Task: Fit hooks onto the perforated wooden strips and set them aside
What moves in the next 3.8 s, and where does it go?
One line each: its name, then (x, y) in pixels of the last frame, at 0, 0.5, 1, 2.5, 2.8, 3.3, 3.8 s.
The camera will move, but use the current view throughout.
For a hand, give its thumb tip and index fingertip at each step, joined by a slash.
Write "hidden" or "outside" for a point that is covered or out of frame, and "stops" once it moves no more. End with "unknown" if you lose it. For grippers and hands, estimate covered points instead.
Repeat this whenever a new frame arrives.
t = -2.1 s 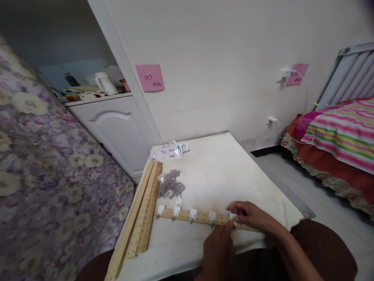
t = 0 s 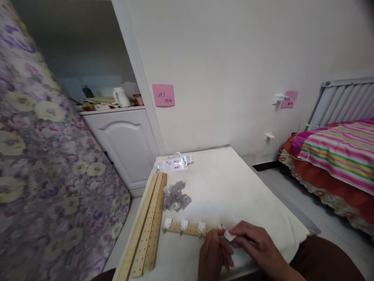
white adhesive hook: (230, 235) (246, 253) (276, 244) (266, 233) stops
left hand: (216, 231)/(227, 235) (243, 248)/(241, 256) outside/(268, 270) (267, 264)/(263, 238) (266, 261)/(262, 237) stops
right hand: (235, 236)/(229, 237) (251, 256)/(246, 251) (275, 237)/(267, 236) (264, 227)/(263, 229) stops

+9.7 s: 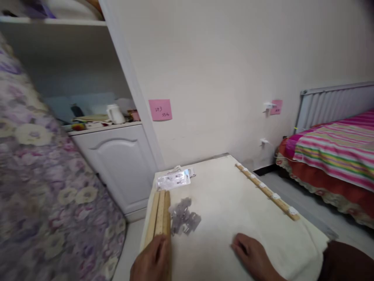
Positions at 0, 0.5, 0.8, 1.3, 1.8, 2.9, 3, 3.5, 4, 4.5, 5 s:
perforated wooden strip: (167, 230) (167, 230) (167, 230) (167, 230) (145, 272) (155, 260) (152, 256) (216, 260) (218, 262) (223, 258) (225, 247)
right hand: (234, 245)/(239, 253) (207, 265)/(212, 272) outside outside (166, 280)/(167, 278) (164, 280)/(166, 274) outside/(165, 280) outside/(187, 276) outside (230, 264)/(223, 253) (231, 251)/(225, 239)

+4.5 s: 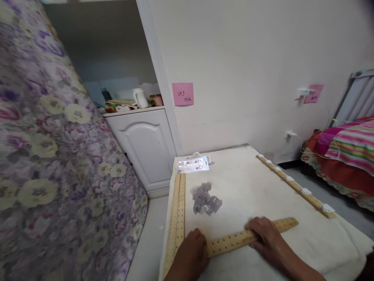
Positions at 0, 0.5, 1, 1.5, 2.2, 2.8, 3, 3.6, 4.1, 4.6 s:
perforated wooden strip: (247, 237) (248, 228) stops
clear adhesive hook: hidden hidden (219, 203) (220, 204) (203, 217) (204, 217) (205, 219) (206, 216) (208, 221) (207, 229)
left hand: (202, 257)/(207, 252) (205, 245)/(211, 235) (201, 234)/(202, 224) (202, 229)/(206, 225) (196, 216)/(198, 222) (200, 221)/(199, 220) (205, 223)/(205, 219) (202, 220)/(201, 215) (206, 222)/(207, 217) (200, 217)/(200, 216)
right hand: (254, 243)/(246, 233) (254, 232)/(248, 221) (226, 203)/(222, 199) (225, 205)/(226, 210) (212, 218)/(207, 222) (212, 221)/(207, 218) (210, 222)/(206, 221) (212, 214)/(209, 210) (210, 217)/(210, 218) (212, 229)/(205, 224)

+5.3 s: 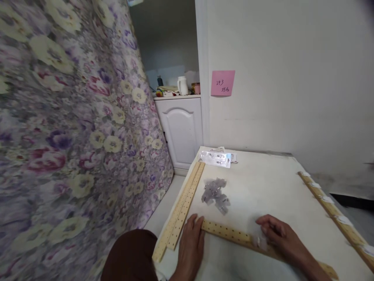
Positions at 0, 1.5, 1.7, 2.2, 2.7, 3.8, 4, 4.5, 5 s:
perforated wooden strip: (262, 245) (246, 251) (241, 250) (252, 253) stops
clear adhesive hook: (259, 236) (232, 226) (210, 220) (202, 223) (202, 221) stops
left hand: (201, 232)/(203, 219) (196, 229)/(198, 216) (195, 233)/(195, 220) (199, 234)/(199, 222) (199, 230)/(198, 222) (197, 226)/(198, 222) stops
right hand: (260, 227)/(257, 226) (240, 224)/(237, 221) (214, 217)/(213, 214) (209, 216)/(206, 214) (209, 217)/(206, 214) (208, 216)/(205, 213) (208, 216)/(205, 212) (208, 215)/(205, 212) (205, 217)/(205, 213)

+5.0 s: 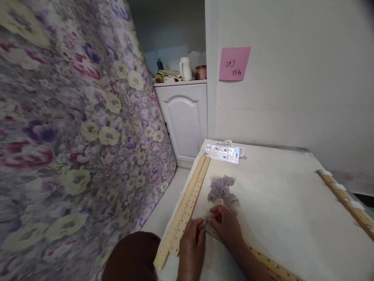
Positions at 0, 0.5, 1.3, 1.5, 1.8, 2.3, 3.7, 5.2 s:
clear adhesive hook: hidden hidden (231, 209) (231, 209) (230, 206) (217, 240) (225, 230) (225, 230)
left hand: (204, 227)/(206, 222) (204, 227)/(206, 223) (204, 228)/(201, 222) (204, 231)/(203, 226) (207, 234)/(209, 233) (215, 242)/(218, 251) (215, 252)/(220, 242) (217, 241)/(223, 240)
right hand: (211, 219)/(211, 213) (211, 219)/(212, 212) (245, 217)/(241, 218) (238, 213)/(237, 210) (238, 212)/(236, 214) (223, 251)/(218, 256) (229, 221)/(229, 223) (231, 222)/(230, 224)

